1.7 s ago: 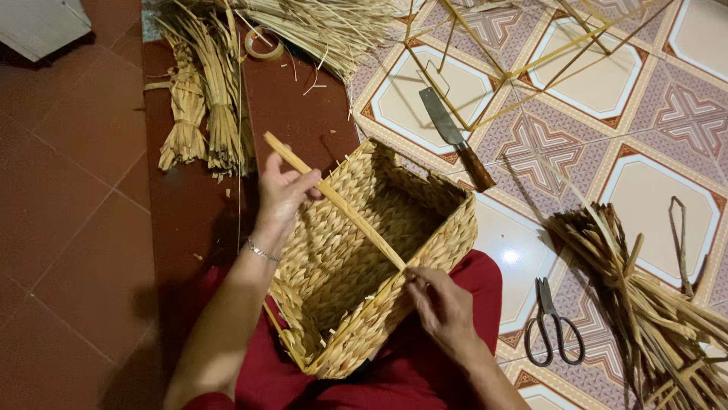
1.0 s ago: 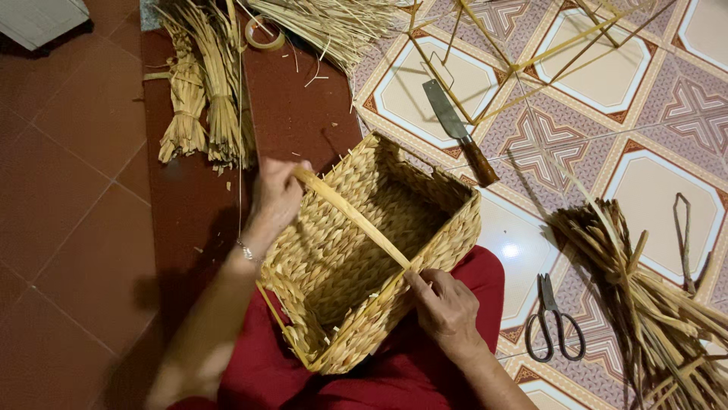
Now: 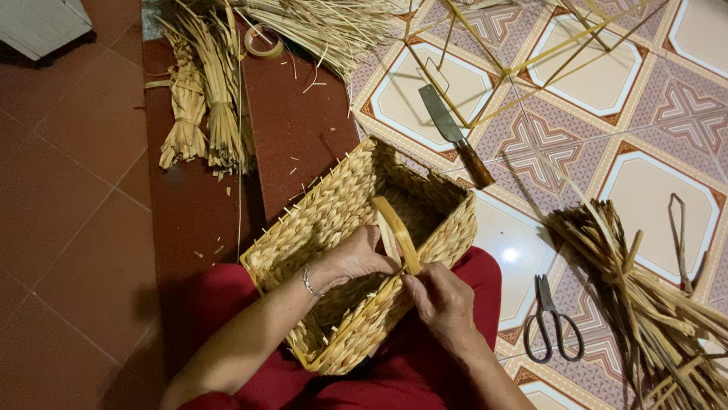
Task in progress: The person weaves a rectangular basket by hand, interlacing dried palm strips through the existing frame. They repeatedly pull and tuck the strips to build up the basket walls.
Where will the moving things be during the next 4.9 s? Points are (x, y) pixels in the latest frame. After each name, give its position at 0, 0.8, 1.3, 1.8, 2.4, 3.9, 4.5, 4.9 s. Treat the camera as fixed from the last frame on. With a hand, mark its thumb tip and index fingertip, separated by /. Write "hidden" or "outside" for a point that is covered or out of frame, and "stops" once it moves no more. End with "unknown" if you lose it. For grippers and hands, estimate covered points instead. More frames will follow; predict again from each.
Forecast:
flat dried palm strip: (387, 214) (375, 221) (405, 254) (448, 335) (441, 328) (303, 235) (317, 227) (336, 232)
left hand: (395, 270)/(397, 252) (395, 269)/(399, 256) (387, 252)/(394, 251) (393, 273)/(401, 268) (401, 270)/(399, 272) (304, 230)/(304, 211) (289, 216)/(283, 195) (332, 238)/(344, 244)
right hand: (408, 276)/(415, 271) (405, 275)/(406, 274) (445, 300)/(443, 303) (504, 395)/(503, 401) (419, 298)/(419, 303) (400, 292)/(398, 279) (402, 292)/(389, 276) (395, 288)/(406, 285)

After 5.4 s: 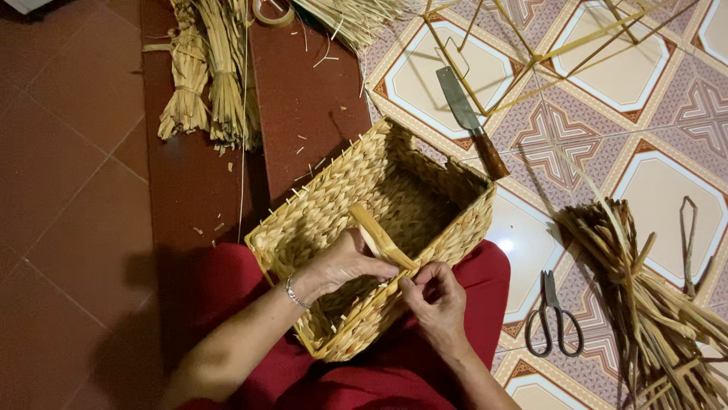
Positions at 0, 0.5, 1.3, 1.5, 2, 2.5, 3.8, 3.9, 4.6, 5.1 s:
flat dried palm strip: (369, 224) (367, 227) (420, 310) (433, 329) (413, 302) (417, 307) (350, 215) (355, 219) (375, 229) (378, 230)
left hand: (393, 273)/(397, 252) (395, 273)/(401, 256) (395, 276)/(399, 264) (398, 278)/(402, 266) (396, 289)/(389, 277) (398, 288)/(395, 269) (327, 192)/(328, 187) (337, 204)/(346, 205) (394, 275)/(395, 257) (396, 276)/(402, 260)
right hand: (404, 281)/(419, 283) (404, 282)/(415, 277) (469, 364)/(466, 361) (475, 381)/(465, 371) (408, 301)/(420, 313) (415, 315)/(424, 333) (410, 287)/(403, 270) (411, 289)/(402, 270) (411, 296)/(405, 275) (409, 284)/(411, 276)

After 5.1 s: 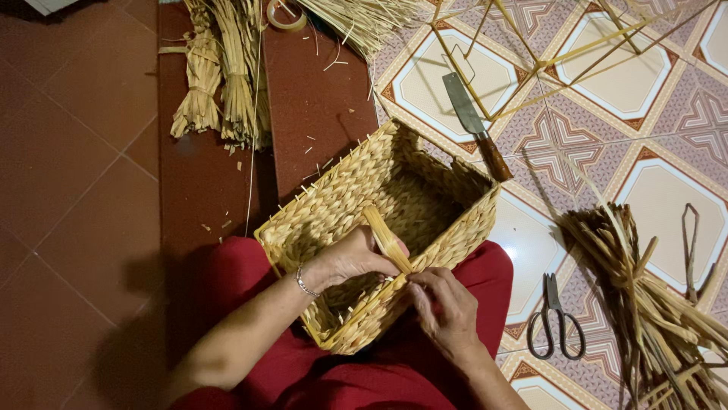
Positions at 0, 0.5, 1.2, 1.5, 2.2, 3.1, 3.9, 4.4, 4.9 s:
flat dried palm strip: (381, 230) (380, 234) (431, 325) (424, 324) (445, 323) (342, 249) (360, 226) (374, 249) (374, 249)
left hand: (397, 275)/(403, 259) (400, 275)/(408, 258) (397, 271)/(405, 265) (390, 285)/(396, 275) (413, 287)/(414, 253) (388, 247)/(403, 247) (334, 208)/(334, 191) (390, 267)/(394, 255) (401, 270)/(404, 259)
right hand: (411, 283)/(413, 275) (408, 278)/(410, 281) (469, 381)/(472, 380) (449, 375)/(446, 343) (433, 293)/(437, 311) (437, 262)/(433, 238) (415, 277)/(433, 230) (417, 276)/(436, 229) (417, 278)/(441, 237)

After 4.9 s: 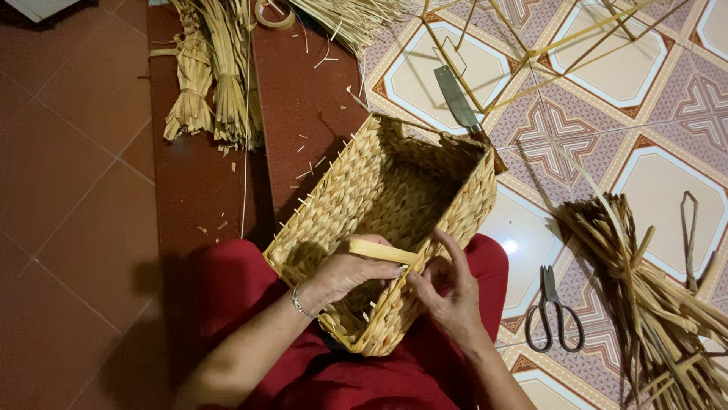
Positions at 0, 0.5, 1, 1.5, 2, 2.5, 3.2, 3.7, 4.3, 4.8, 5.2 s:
flat dried palm strip: (370, 249) (376, 242) (384, 240) (453, 321) (423, 297) (437, 333) (390, 257) (360, 224) (362, 234) (380, 258) (390, 255)
left hand: (397, 269)/(400, 258) (396, 270)/(405, 261) (400, 269)/(404, 263) (403, 276)/(406, 260) (406, 289)/(401, 271) (400, 288)/(397, 293) (401, 273)/(396, 267) (361, 219)/(357, 213) (344, 216)/(347, 212) (385, 275)/(386, 262) (395, 277)/(398, 260)
right hand: (414, 278)/(437, 236) (413, 278)/(417, 271) (423, 288)/(424, 293) (494, 364)/(501, 367) (424, 302)/(426, 308) (426, 312)/(434, 330) (427, 275)/(417, 252) (407, 282)/(410, 250) (408, 283)/(414, 249) stops

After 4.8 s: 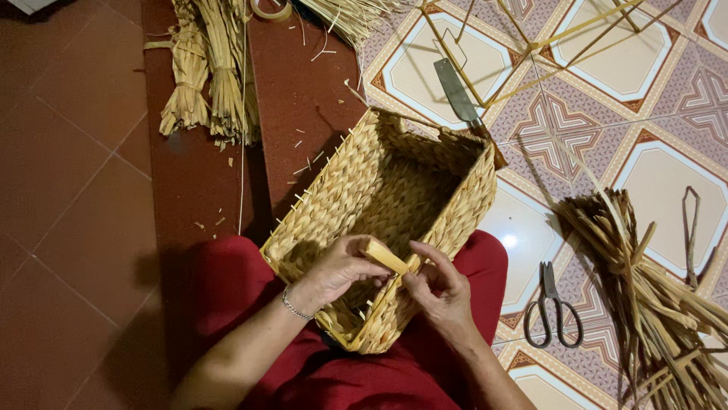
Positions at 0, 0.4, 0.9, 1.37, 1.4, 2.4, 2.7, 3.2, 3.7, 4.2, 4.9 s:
flat dried palm strip: (381, 253) (391, 250) (390, 252) (383, 255) (383, 255) (423, 319) (424, 329) (430, 328) (343, 262) (367, 246) (379, 259)
left hand: (386, 270)/(387, 257) (396, 272)/(399, 255) (395, 272)/(401, 252) (393, 270)/(403, 250) (394, 271)/(403, 251) (404, 290)/(398, 281) (399, 293)/(399, 285) (398, 295)/(409, 270) (380, 265)/(387, 261) (355, 227)/(330, 190) (377, 269)/(383, 263)
right hand: (408, 277)/(413, 244) (410, 279)/(418, 243) (411, 276)/(426, 257) (404, 283)/(413, 277) (405, 282)/(412, 277) (444, 348)/(437, 323) (409, 305)/(418, 317) (417, 315)/(428, 330) (412, 278)/(403, 254) (404, 284)/(406, 246) (404, 288)/(411, 243)

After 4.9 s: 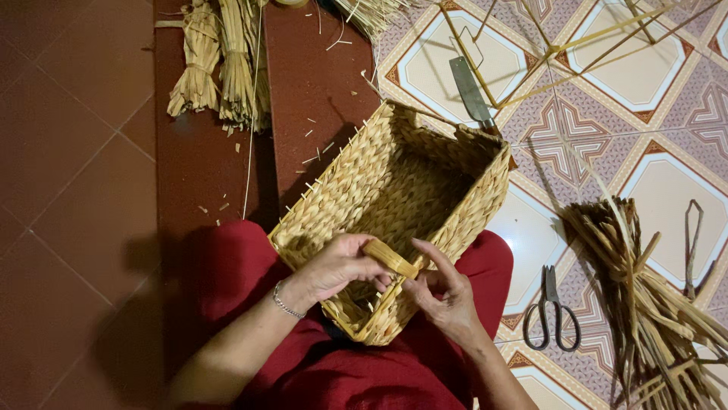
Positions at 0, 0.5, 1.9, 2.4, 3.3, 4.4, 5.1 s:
flat dried palm strip: (384, 254) (387, 259) (414, 311) (418, 327) (428, 332) (372, 256) (381, 259)
left hand: (382, 264)/(388, 258) (397, 280)/(397, 262) (400, 289)/(405, 265) (407, 300)/(401, 275) (399, 290)/(397, 283) (370, 252)/(360, 211) (370, 260)/(381, 257)
right hand: (408, 285)/(418, 240) (409, 287)/(427, 242) (440, 353)/(440, 353) (423, 307)/(417, 310) (419, 317)/(433, 334) (407, 278)/(406, 251) (400, 295)/(415, 252)

